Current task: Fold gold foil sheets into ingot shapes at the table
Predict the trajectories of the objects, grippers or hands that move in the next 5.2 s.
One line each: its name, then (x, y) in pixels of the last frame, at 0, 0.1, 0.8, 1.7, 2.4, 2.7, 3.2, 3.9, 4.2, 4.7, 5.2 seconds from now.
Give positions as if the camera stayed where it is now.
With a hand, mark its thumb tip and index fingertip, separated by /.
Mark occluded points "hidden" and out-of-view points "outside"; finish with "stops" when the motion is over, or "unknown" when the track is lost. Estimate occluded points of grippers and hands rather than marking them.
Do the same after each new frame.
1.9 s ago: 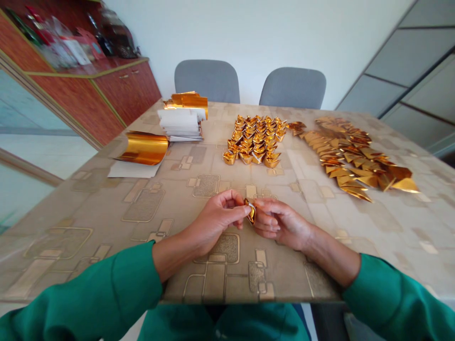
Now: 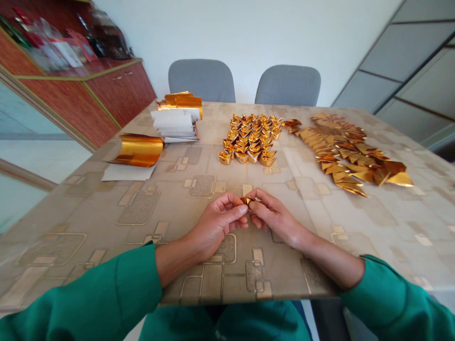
small gold foil ingot: (247, 202) (247, 201) (246, 198) (282, 148) (280, 136) (280, 136) hidden hidden hidden hidden hidden
gold foil sheet with white back: (139, 150) (139, 150) (139, 150) (139, 150) (139, 150) (139, 150) (139, 150) (136, 151) (147, 143) (238, 190) (249, 198)
left hand: (252, 208)/(241, 209) (250, 206)/(239, 206) (246, 203)/(236, 197) (244, 203)/(241, 195) (243, 203)/(241, 195) (244, 203)/(241, 195) (216, 180)/(219, 177) (131, 167)/(128, 169) (140, 164)/(132, 161) (224, 189)/(224, 173) (217, 205)/(242, 192)
right hand: (247, 202)/(247, 207) (248, 200)/(244, 205) (251, 200)/(247, 195) (282, 149)/(285, 148) (281, 142)/(280, 141) (282, 140)/(281, 137) (286, 150)/(287, 147) (249, 192)/(250, 191) (249, 193)/(250, 190) (256, 185)/(252, 175) (259, 193)/(258, 173)

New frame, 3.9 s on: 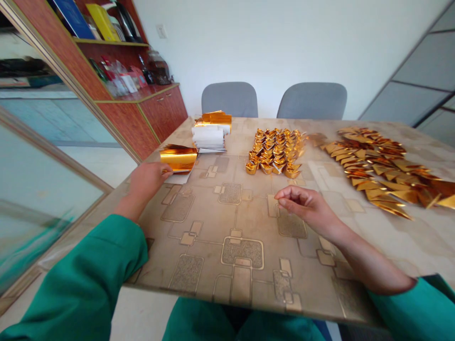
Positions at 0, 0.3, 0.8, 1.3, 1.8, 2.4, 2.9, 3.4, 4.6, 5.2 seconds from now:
gold foil sheet with white back: (178, 159) (190, 153) (267, 198) (276, 207) (279, 218) (279, 211) stops
left hand: (173, 173)/(170, 174) (183, 170)/(177, 167) (256, 196)/(253, 182) (245, 211)/(270, 200) (257, 222)/(261, 225) (255, 214)/(261, 202) (258, 217)/(265, 210) (271, 246)/(276, 217) (269, 248)/(274, 221) (261, 242)/(269, 219)
right hand: (278, 201)/(278, 201) (278, 202)/(277, 199) (286, 195)/(279, 185) (286, 203)/(284, 184) (291, 214)/(288, 188) (296, 220)/(294, 219) (288, 206)/(295, 213) (286, 205)/(295, 211) (294, 237)/(286, 222) (291, 236)/(288, 223)

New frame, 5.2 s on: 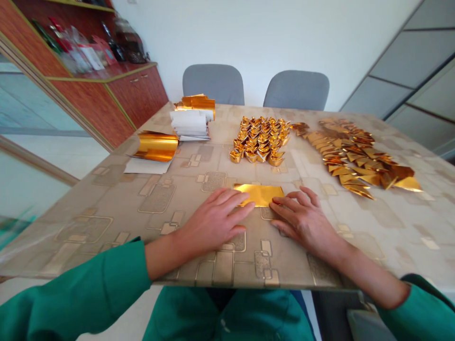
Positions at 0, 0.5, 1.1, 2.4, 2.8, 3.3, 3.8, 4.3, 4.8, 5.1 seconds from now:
left hand: (243, 227)/(251, 205) (242, 219)/(246, 209) (248, 203)/(243, 205) (236, 202)/(232, 203) (235, 202)/(230, 203) (241, 217)/(248, 211) (231, 214)/(242, 208) (245, 217)/(251, 208) (245, 217)/(250, 205) (245, 217)/(253, 208)
right hand: (272, 220)/(270, 208) (287, 212)/(279, 209) (253, 205)/(257, 206) (256, 203)/(262, 210) (256, 204)/(261, 209) (255, 204)/(259, 207) (266, 223)/(256, 212) (260, 224)/(250, 212) (259, 232)/(249, 213) (274, 208)/(264, 203)

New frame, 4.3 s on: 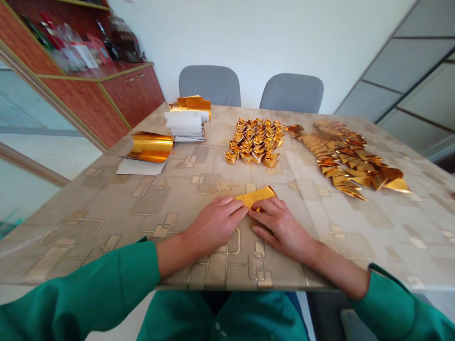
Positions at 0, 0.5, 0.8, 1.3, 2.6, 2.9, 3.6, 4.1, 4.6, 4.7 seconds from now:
gold foil sheet with white back: (253, 198) (255, 199) (254, 201) (255, 198) (248, 205) (248, 207) (245, 205) stops
left hand: (240, 219)/(246, 210) (239, 219)/(245, 207) (240, 219)/(248, 209) (245, 208)/(241, 201) (239, 193)/(241, 195) (245, 205)/(244, 197) (246, 202)/(246, 198) (246, 223)/(247, 196) stops
right hand: (254, 226)/(245, 213) (254, 234)/(244, 215) (269, 210)/(259, 204) (268, 204)/(266, 201) (261, 222)/(256, 223) (260, 220)/(249, 219) (243, 212)/(246, 214) (245, 211)/(247, 213) (242, 215)/(247, 211) (243, 216)/(248, 209)

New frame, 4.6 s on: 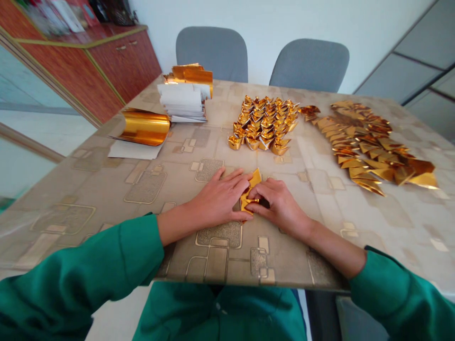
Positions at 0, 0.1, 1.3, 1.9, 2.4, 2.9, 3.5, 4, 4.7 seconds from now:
gold foil sheet with white back: (250, 192) (250, 192) (252, 193) (252, 195) (254, 199) (252, 205) (252, 204) (263, 193) (255, 201)
left hand: (252, 217)/(252, 186) (252, 218)/(252, 187) (237, 256)/(251, 221) (234, 275)/(250, 224) (232, 236)/(237, 224) (246, 209)/(244, 207) (243, 202)/(248, 188) (253, 195)/(251, 196) (243, 216)/(249, 211)
right hand: (246, 206)/(251, 202) (247, 207)/(253, 200) (264, 214)/(257, 208) (266, 215)/(258, 206) (279, 185)/(275, 190) (261, 193)/(257, 190) (260, 193)/(258, 191) (274, 197)/(273, 202) (266, 204)/(264, 204)

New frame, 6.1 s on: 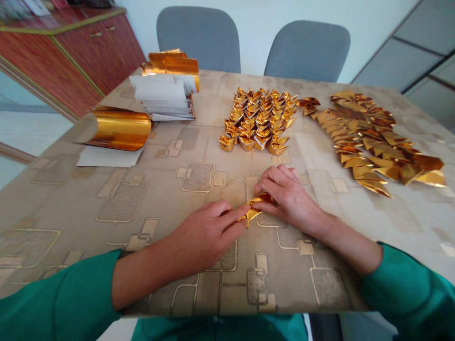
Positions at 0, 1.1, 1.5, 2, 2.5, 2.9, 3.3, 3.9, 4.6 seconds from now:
left hand: (234, 232)/(245, 226) (241, 234)/(254, 218) (243, 242)/(254, 219) (237, 262)/(249, 221) (238, 254)/(242, 227) (240, 239)/(251, 218) (241, 236)/(251, 219) (246, 209)/(241, 203) (251, 202)/(249, 185)
right hand: (252, 204)/(258, 197) (263, 203)/(258, 198) (261, 205)/(261, 200) (265, 197)/(261, 198) (255, 200)/(260, 198) (258, 193)/(260, 194) (262, 206)/(263, 193) (262, 198)/(267, 199) (290, 174)/(274, 170)

